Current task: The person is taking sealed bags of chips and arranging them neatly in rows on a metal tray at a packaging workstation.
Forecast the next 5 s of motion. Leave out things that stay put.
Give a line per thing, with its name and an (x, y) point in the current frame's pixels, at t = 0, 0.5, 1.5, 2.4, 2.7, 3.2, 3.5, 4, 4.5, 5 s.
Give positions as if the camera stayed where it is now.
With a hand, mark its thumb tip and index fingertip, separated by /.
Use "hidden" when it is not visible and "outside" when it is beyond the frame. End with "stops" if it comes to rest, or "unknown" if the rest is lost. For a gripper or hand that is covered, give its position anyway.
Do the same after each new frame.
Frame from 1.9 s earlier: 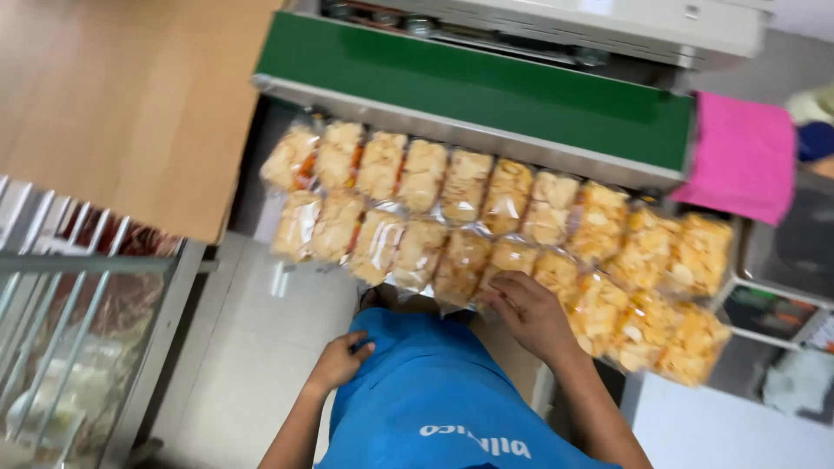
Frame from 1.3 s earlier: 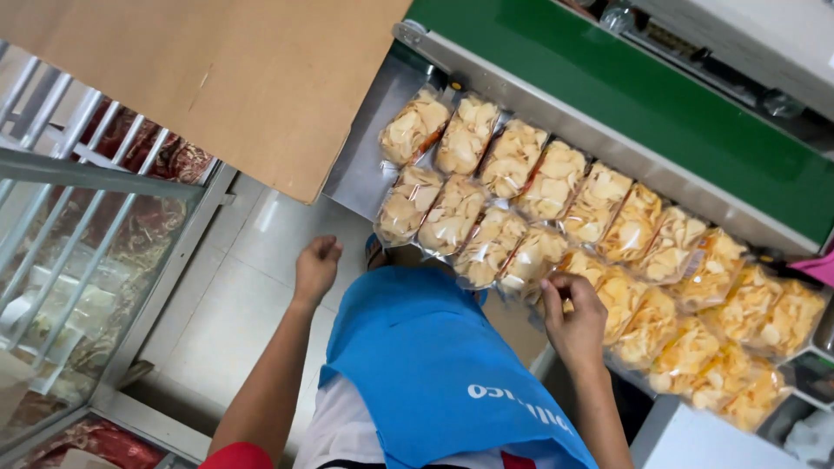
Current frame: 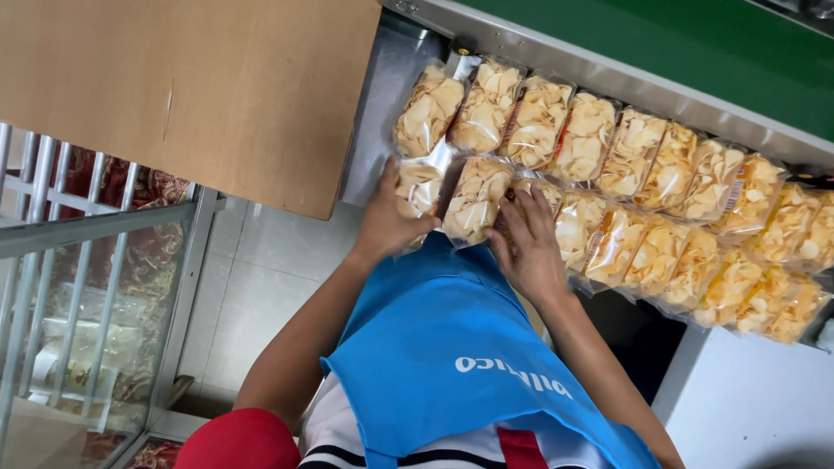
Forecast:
clear bag of pale chips, orange label: (417, 191) (401, 191) (431, 213) (436, 207) (423, 202) (430, 195) (432, 196) (431, 197) (432, 200) (428, 204)
left hand: (445, 226)/(392, 158) (373, 175)/(408, 165) (431, 230)/(426, 217) (430, 225)/(436, 217) (422, 223)/(399, 187) (432, 205)/(428, 193) (431, 205)/(426, 196) (430, 198)/(426, 195) (433, 206)/(431, 210) (424, 206)/(422, 209)
right hand: (483, 232)/(499, 201) (448, 256)/(460, 221) (442, 226)/(438, 227) (444, 227)/(438, 220) (442, 220)/(441, 216) (444, 206)/(442, 190) (437, 208)/(435, 197) (440, 205)/(442, 205) (439, 211)/(441, 214) (444, 211)/(444, 213)

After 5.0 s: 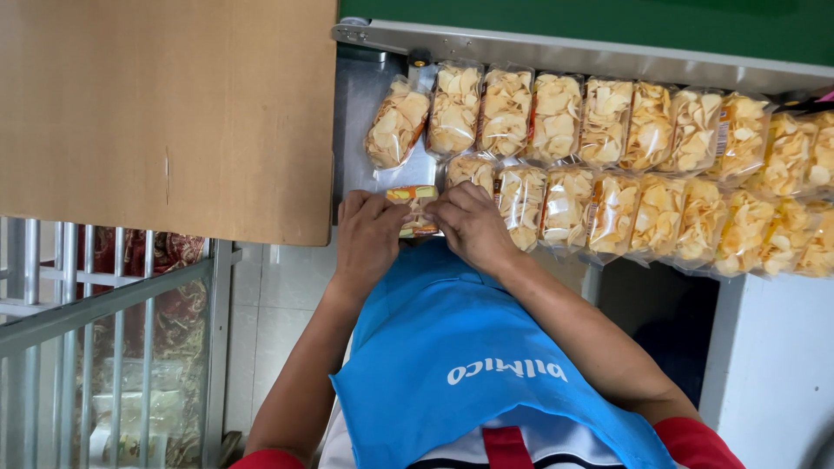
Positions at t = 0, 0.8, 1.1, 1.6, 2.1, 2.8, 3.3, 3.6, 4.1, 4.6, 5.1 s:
clear bag of pale chips, orange label: (413, 210) (416, 215) (414, 216) (425, 216) (432, 214) (420, 228) (448, 218) (436, 226) (425, 213) (447, 196) (444, 189)
left hand: (408, 212)/(408, 216) (410, 225)/(405, 225) (408, 228)/(401, 229) (409, 231)/(407, 234) (407, 228)/(411, 225) (370, 192)/(373, 197) (425, 219)/(429, 218) (411, 209)/(410, 215) (414, 167)/(406, 173) (424, 171)/(420, 173) (451, 200)/(412, 176)
right hand: (427, 213)/(429, 214) (420, 226)/(427, 226) (424, 223)/(431, 227) (436, 222)/(438, 225) (449, 218)/(445, 219) (506, 217)/(510, 193) (459, 261)/(491, 173) (444, 255)/(450, 192) (557, 239)/(552, 215) (622, 227)/(618, 210) (572, 216)/(568, 200)

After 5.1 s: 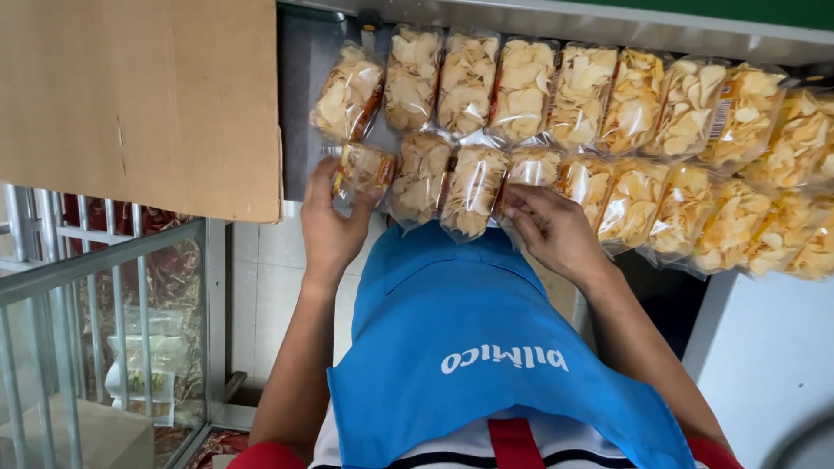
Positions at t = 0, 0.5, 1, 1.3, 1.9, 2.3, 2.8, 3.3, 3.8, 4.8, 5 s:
clear bag of pale chips, orange label: (420, 179) (416, 172) (412, 166) (443, 178) (470, 171) (480, 159) (489, 221) (502, 228) (499, 234) (408, 184) (406, 180)
left hand: (377, 186)/(337, 158) (359, 211)/(309, 164) (365, 239)/(329, 198) (434, 207)/(417, 184) (436, 180)/(427, 153) (458, 193)/(457, 164) (455, 212)/(480, 224) (476, 232)/(475, 240) (451, 236)/(477, 230) (406, 217)/(394, 222) (404, 214)/(393, 212)
right hand: (509, 208)/(506, 190) (391, 237)/(391, 221) (429, 197)/(426, 192) (442, 184)/(442, 172) (485, 159)/(490, 150) (478, 193)/(489, 183) (503, 208)/(501, 204) (509, 253)/(520, 215) (493, 243)/(504, 233) (433, 170)/(420, 177) (420, 168)/(401, 172)

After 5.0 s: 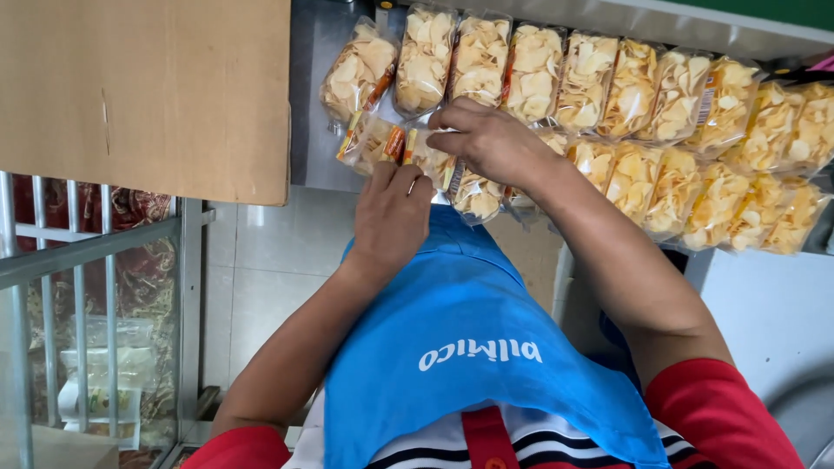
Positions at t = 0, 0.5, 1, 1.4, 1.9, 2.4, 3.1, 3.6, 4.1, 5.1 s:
clear bag of pale chips, orange label: (478, 191) (478, 191) (522, 190) (584, 199) (591, 215) (547, 167) (494, 160) (483, 171) (481, 166) (452, 161)
clear bag of pale chips, orange label: (524, 195) (524, 195) (524, 195) (524, 195) (524, 195) (524, 195) (524, 195) (524, 195) (570, 170) (689, 190)
left hand: (432, 188)/(421, 185) (448, 213)/(449, 198) (507, 236)/(503, 193) (566, 214)/(575, 202) (566, 187)/(577, 177) (556, 180)/(556, 171) (506, 164)/(498, 174) (503, 172)/(495, 146) (509, 174)/(500, 146) (655, 175)/(651, 173)
right hand: (452, 139)/(433, 143) (470, 228)/(491, 219) (529, 182)/(535, 183) (605, 161)/(600, 171) (626, 198)/(643, 165) (588, 179)/(575, 175) (575, 147)/(569, 130) (532, 241)/(530, 225) (535, 225)/(539, 225) (690, 177)/(692, 168)

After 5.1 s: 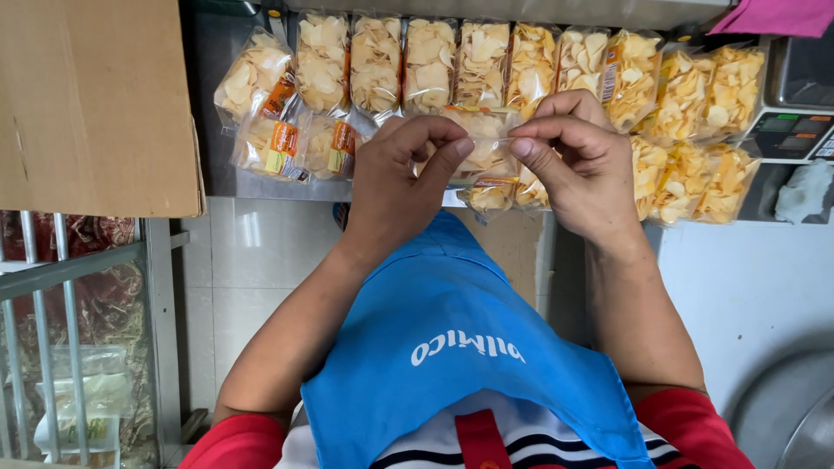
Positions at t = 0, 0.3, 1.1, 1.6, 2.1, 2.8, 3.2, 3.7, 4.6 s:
clear bag of pale chips, orange label: (478, 147) (488, 158) (495, 173) (490, 165) (440, 164) (440, 161) (433, 161) stops
clear bag of golden chips, yellow label: (491, 193) (491, 193) (491, 193) (491, 193) (491, 193) (491, 193) (617, 223) (719, 254) (639, 243)
left hand: (465, 139)/(465, 138) (463, 137)/(462, 148) (490, 174)/(489, 185) (480, 174)/(463, 178) (434, 175)/(426, 170) (471, 196)/(446, 151) (536, 220)/(552, 186) (574, 206)/(579, 205) (565, 238)/(572, 222)
right hand: (512, 139)/(513, 129) (516, 134)/(516, 137) (500, 175)/(502, 177) (513, 150)/(507, 160) (481, 135)/(448, 125) (480, 218)/(490, 235) (554, 205)/(557, 207) (657, 206)/(651, 202) (580, 240)/(608, 199)

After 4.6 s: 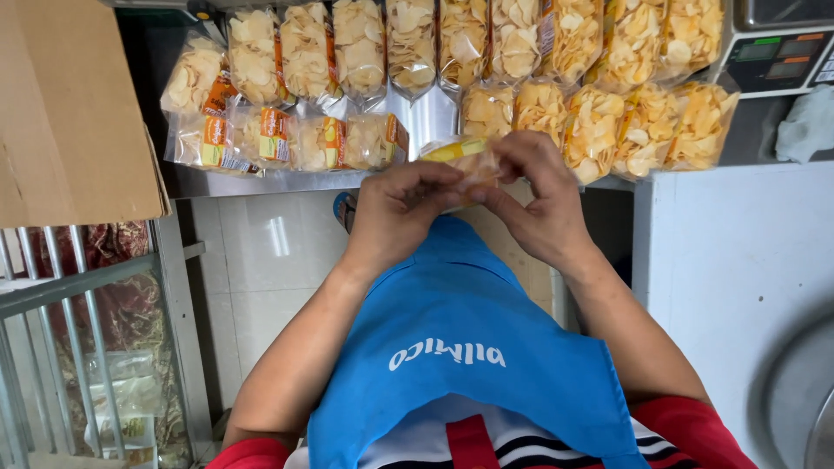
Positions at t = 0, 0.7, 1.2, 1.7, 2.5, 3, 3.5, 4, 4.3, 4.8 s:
clear bag of golden chips, yellow label: (463, 169) (429, 140) (434, 133) stops
clear bag of golden chips, yellow label: (486, 112) (486, 112) (486, 112) (505, 162) (514, 153) (512, 155) (520, 168) (493, 129) (489, 123) (483, 117)
left hand: (455, 189)/(457, 171) (414, 145)/(415, 128) (441, 146)/(435, 134) (505, 180)/(504, 151) (516, 164)/(516, 161) (512, 174)/(509, 169) (522, 182)/(509, 186) (474, 134)/(465, 137) (494, 140)/(479, 107) (484, 176)/(482, 148)
right hand: (473, 189)/(492, 142) (447, 117)/(427, 108) (477, 190)/(491, 180) (530, 159)/(531, 158) (534, 177)/(532, 175) (530, 185)/(559, 140) (541, 172)/(537, 176) (524, 131)/(532, 143) (493, 181)/(508, 131) (518, 183)/(535, 184)

